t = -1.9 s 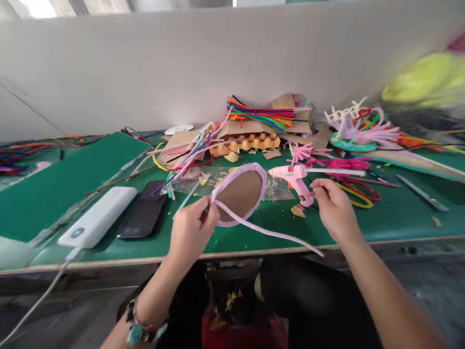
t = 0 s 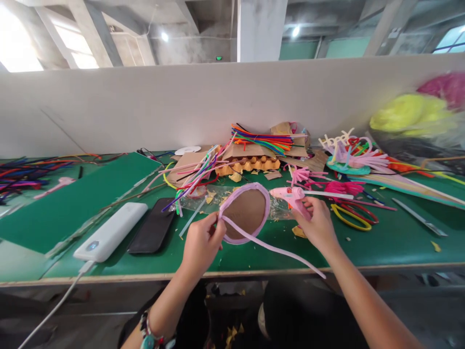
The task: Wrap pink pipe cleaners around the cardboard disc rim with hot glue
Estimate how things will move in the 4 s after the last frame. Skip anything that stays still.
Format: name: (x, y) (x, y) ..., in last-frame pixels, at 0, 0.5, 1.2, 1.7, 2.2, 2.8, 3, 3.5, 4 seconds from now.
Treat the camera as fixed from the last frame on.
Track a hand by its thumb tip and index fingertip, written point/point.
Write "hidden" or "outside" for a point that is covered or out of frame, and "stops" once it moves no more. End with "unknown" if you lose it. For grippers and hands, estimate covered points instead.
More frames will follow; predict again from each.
pink hot glue gun: (293, 198) (298, 194) (318, 188) (308, 189) (304, 192) stops
left hand: (222, 221)/(220, 236) (222, 220)/(222, 233) (221, 220)/(219, 233) (220, 219)/(221, 232) (221, 218)/(218, 231) (218, 217)/(220, 228) (217, 217)/(217, 228) (217, 215)/(218, 226) (221, 216)/(222, 226)
right hand: (294, 209)/(300, 203) (297, 206)/(299, 206) (304, 207)/(310, 203) (297, 207)/(306, 202) (295, 207)/(301, 204) (293, 207)/(300, 203) (293, 209)/(300, 204) (294, 206)/(302, 205) (282, 210)/(301, 213)

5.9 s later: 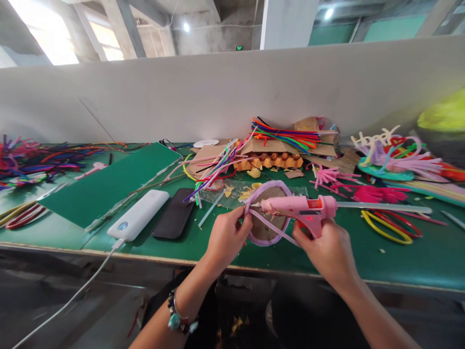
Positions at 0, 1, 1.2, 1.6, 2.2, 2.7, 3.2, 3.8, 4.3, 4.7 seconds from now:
pink hot glue gun: (304, 209) (304, 209) (306, 208) (307, 207) (302, 210) (305, 208) (308, 207) (310, 204) stops
right hand: (296, 222)/(308, 231) (299, 221)/(310, 231) (300, 221)/(311, 232) (300, 221)/(309, 229) (299, 224)/(310, 233) (300, 222)/(311, 232) (302, 220)/(311, 228) (305, 219)/(315, 224) stops

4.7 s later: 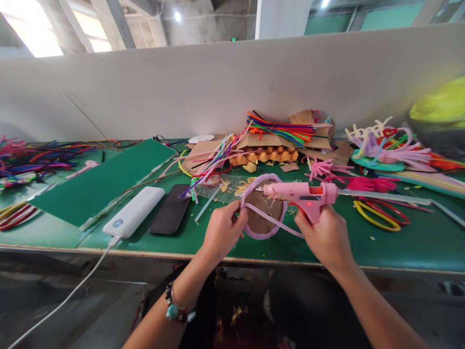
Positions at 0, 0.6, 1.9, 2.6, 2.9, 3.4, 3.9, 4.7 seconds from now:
pink hot glue gun: (305, 196) (309, 193) (312, 193) (315, 192) stops
right hand: (301, 211)/(310, 215) (304, 208)/(313, 213) (299, 205)/(312, 212) (303, 204)/(316, 208) (303, 203)/(316, 208) (306, 203)/(319, 208) stops

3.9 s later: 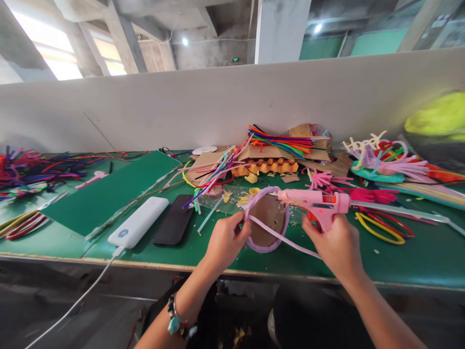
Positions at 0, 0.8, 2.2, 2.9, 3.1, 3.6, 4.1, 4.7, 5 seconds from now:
right hand: (306, 214)/(318, 222) (307, 214)/(316, 221) (313, 216)/(322, 221) (316, 216)/(322, 217) (316, 217)/(322, 217) (316, 217)/(322, 216) (318, 217)/(323, 217) (319, 218)/(319, 210) (318, 218)/(319, 208)

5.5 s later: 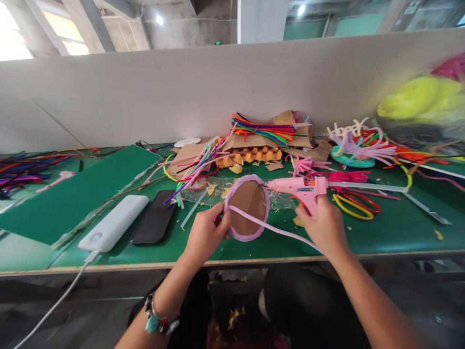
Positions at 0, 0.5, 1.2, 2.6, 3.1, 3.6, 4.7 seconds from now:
cardboard disc with pink pipe cleaner rim: (246, 207) (246, 207) (246, 208) (239, 189) (235, 192) (227, 198) (241, 208)
pink hot glue gun: (302, 189) (302, 190) (302, 193) (312, 189) (303, 185) (288, 188) (283, 186)
left hand: (229, 213)/(228, 224) (229, 214)/(227, 226) (228, 213)/(226, 226) (218, 209)/(220, 218) (212, 209)/(215, 218) (195, 206)/(197, 216) (216, 207)/(213, 218)
right hand: (300, 205)/(301, 191) (301, 205)/(301, 193) (301, 208)/(301, 195) (297, 202)/(311, 204) (294, 199)/(302, 191) (288, 198)/(288, 193) (319, 203)/(311, 210)

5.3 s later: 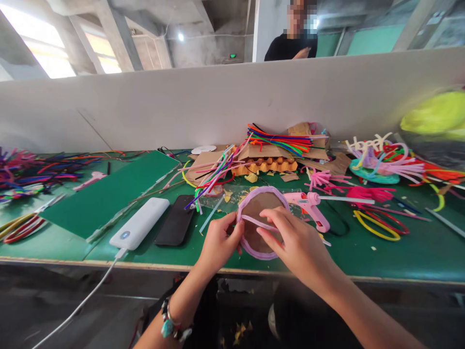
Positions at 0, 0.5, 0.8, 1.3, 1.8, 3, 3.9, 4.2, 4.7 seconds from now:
cardboard disc with pink pipe cleaner rim: (264, 222) (271, 226) (273, 228) (274, 229) (275, 232) stops
left hand: (246, 221)/(243, 233) (256, 228)/(251, 243) (256, 231)/(254, 244) (256, 231)/(254, 244) (257, 231)/(254, 244) (257, 233)/(255, 245) (258, 230)/(252, 244) (259, 230)/(255, 245) (260, 232)/(256, 246)
right hand: (263, 226)/(261, 219) (274, 216)/(273, 221) (273, 211)/(271, 217) (272, 211)/(270, 214) (269, 212)/(267, 211) (274, 210)/(270, 205) (270, 210)/(270, 218) (270, 210)/(272, 217) (270, 210)/(273, 220)

